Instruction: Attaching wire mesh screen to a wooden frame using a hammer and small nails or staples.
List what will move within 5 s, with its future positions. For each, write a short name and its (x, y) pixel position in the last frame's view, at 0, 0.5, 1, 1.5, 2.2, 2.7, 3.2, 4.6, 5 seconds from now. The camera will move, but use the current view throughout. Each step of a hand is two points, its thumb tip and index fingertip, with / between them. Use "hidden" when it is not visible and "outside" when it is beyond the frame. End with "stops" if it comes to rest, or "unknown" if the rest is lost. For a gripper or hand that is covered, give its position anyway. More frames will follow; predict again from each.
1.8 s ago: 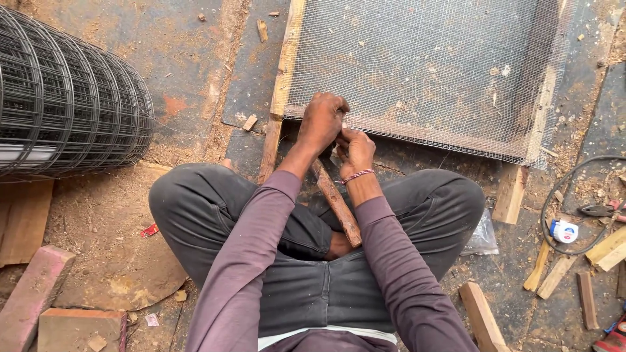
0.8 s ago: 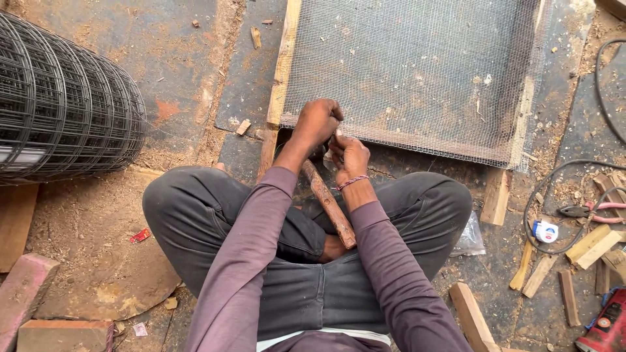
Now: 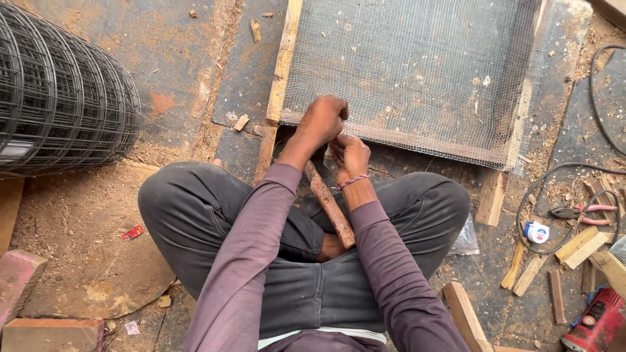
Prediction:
wooden-handled ball-peen hammer: (325, 196) (318, 186) (378, 219) (393, 168) (391, 134) (372, 153) (382, 149) (384, 139) (390, 118)
left hand: (335, 116)/(343, 116) (336, 118)/(345, 114) (333, 115)/(343, 114) (338, 119)/(340, 98) (338, 117)/(338, 101) (339, 118)/(338, 102) (331, 115)/(336, 98) (317, 117)/(318, 119) (318, 117)/(319, 117)
right hand: (340, 135)/(340, 136) (306, 206)/(319, 168) (370, 231)/(369, 196) (385, 199)/(398, 154) (380, 159)/(390, 121) (362, 172)/(366, 149) (373, 166)/(376, 145) (377, 151)/(380, 140) (382, 119)/(382, 121)

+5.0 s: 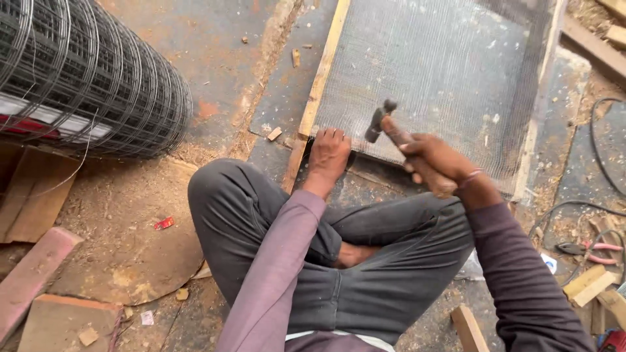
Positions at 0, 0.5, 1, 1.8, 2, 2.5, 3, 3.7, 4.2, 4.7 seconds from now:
wooden-handled ball-peen hammer: (409, 147) (411, 139) (400, 152) (409, 174) (379, 189) (369, 208) (349, 218) (345, 222) (344, 232) (343, 232)
wooden frame with wire mesh: (438, 76) (438, 76) (438, 76) (438, 76) (438, 76) (442, 78) (457, 67) (469, 98) stops
left hand: (342, 144)/(342, 144) (343, 145)/(344, 145) (341, 145)/(342, 145) (339, 143)/(340, 145) (335, 144)/(340, 129) (297, 163)/(268, 135) (279, 127)/(252, 95) (341, 149)/(341, 140) outside unknown
right hand: (403, 145)/(402, 149) (410, 143)/(406, 141) (398, 155)/(398, 158) (393, 195)/(416, 170) (371, 197)/(380, 175) (364, 219)/(369, 198) (348, 237)/(359, 206) (346, 242)/(354, 211) (345, 252)/(355, 219) (347, 249)/(354, 216)

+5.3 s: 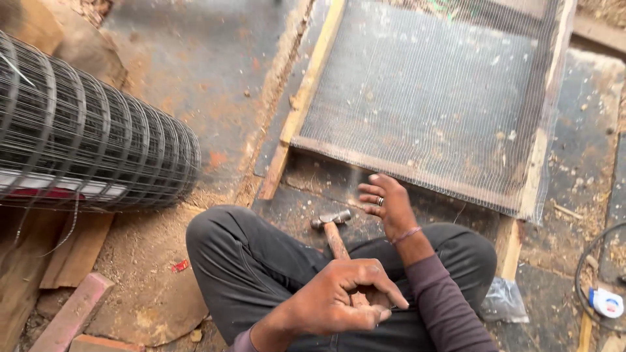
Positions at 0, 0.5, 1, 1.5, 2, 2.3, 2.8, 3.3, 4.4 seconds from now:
left hand: (380, 316)/(397, 305) (390, 277)/(394, 272) (379, 210)/(376, 204) (381, 150)/(380, 144) (382, 149)/(383, 146) (383, 150)/(383, 149) (385, 152)/(385, 150) (388, 153)/(391, 152) (379, 150)/(381, 150)
right hand: (375, 182)/(376, 173) (380, 166)/(375, 172) (379, 167)/(378, 168) (383, 164)/(383, 168) (380, 161)/(381, 167) (380, 162)/(380, 170) (379, 163)/(379, 169) (381, 170)/(381, 175) (381, 174)/(376, 178)

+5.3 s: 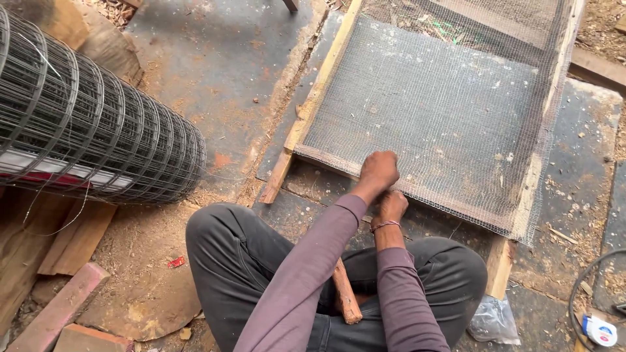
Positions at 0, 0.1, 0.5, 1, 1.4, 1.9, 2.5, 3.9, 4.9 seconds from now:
wooden-handled ball-peen hammer: (340, 277) (340, 277) (340, 277) (340, 277) (344, 279) (369, 297) (429, 231) (437, 174) (437, 184)
left hand: (392, 167)/(394, 166) (392, 168)/(393, 165) (391, 171)/(395, 168) (388, 171)/(390, 171) (392, 169)/(396, 170) (397, 169)/(400, 165) (396, 170)/(393, 153) (387, 173)/(393, 157) (374, 177)/(378, 171)
right hand: (384, 187)/(385, 191) (385, 186)/(386, 191) (383, 183)/(383, 189) (369, 203)/(365, 196) (324, 246)/(332, 243) (349, 278)/(355, 245) (415, 222)/(427, 209) (423, 173)/(437, 151) (419, 181)/(433, 162)

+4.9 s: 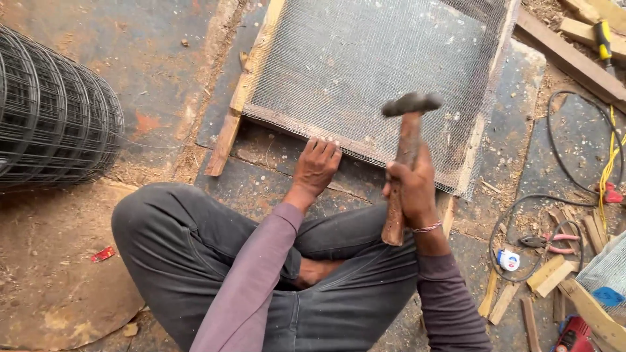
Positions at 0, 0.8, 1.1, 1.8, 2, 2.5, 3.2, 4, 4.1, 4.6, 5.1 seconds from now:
wooden-handled ball-peen hammer: (405, 164) (385, 172) (405, 153) (410, 145) (396, 141) (395, 155) (401, 149) (379, 182) (385, 186) (385, 187) (363, 212)
right hand: (388, 162)/(399, 141) (374, 166)/(379, 148) (388, 154)/(401, 135) (393, 133)/(395, 136) (387, 130)/(389, 125) (383, 137)/(384, 143) (386, 137)/(384, 138) (369, 177)/(377, 155) (373, 178)/(384, 156) (377, 180)/(398, 157) (354, 208)/(365, 180)

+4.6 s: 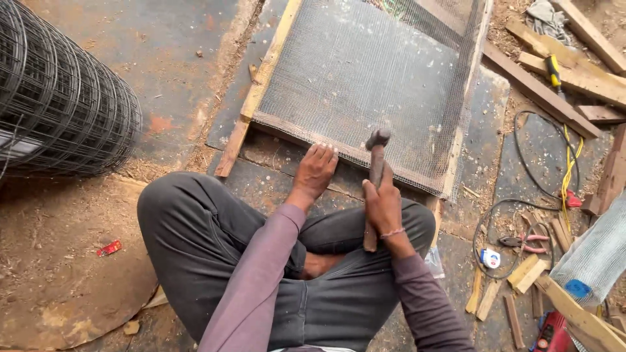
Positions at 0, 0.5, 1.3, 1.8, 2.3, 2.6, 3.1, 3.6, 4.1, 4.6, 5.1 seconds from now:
wooden-handled ball-peen hammer: (375, 188) (356, 213) (368, 228) (368, 228) (368, 228) (368, 228) (368, 228) (368, 228) (368, 228) (368, 228) (344, 243)
small metal nail: hidden hidden hidden hidden hidden hidden hidden (391, 197) (360, 189) (367, 186) (392, 158)
left hand: (330, 163)/(336, 151) (316, 162)/(327, 149) (234, 123)/(225, 89) (250, 126)/(234, 88) (264, 127)/(246, 89) (269, 130)/(253, 92) (288, 138)/(275, 105) (385, 204)/(386, 195) (359, 190)/(357, 183) (367, 185)/(365, 183) (392, 155)/(390, 154)
right hand: (367, 181)/(385, 161) (347, 208)/(355, 183) (450, 243)/(456, 233) (454, 247)/(456, 246) (447, 248)/(444, 246) (442, 248)/(441, 247) (451, 247)/(456, 246) (396, 201)/(403, 191) (368, 192)/(370, 187) (373, 189)/(377, 184) (326, 216)/(328, 206)

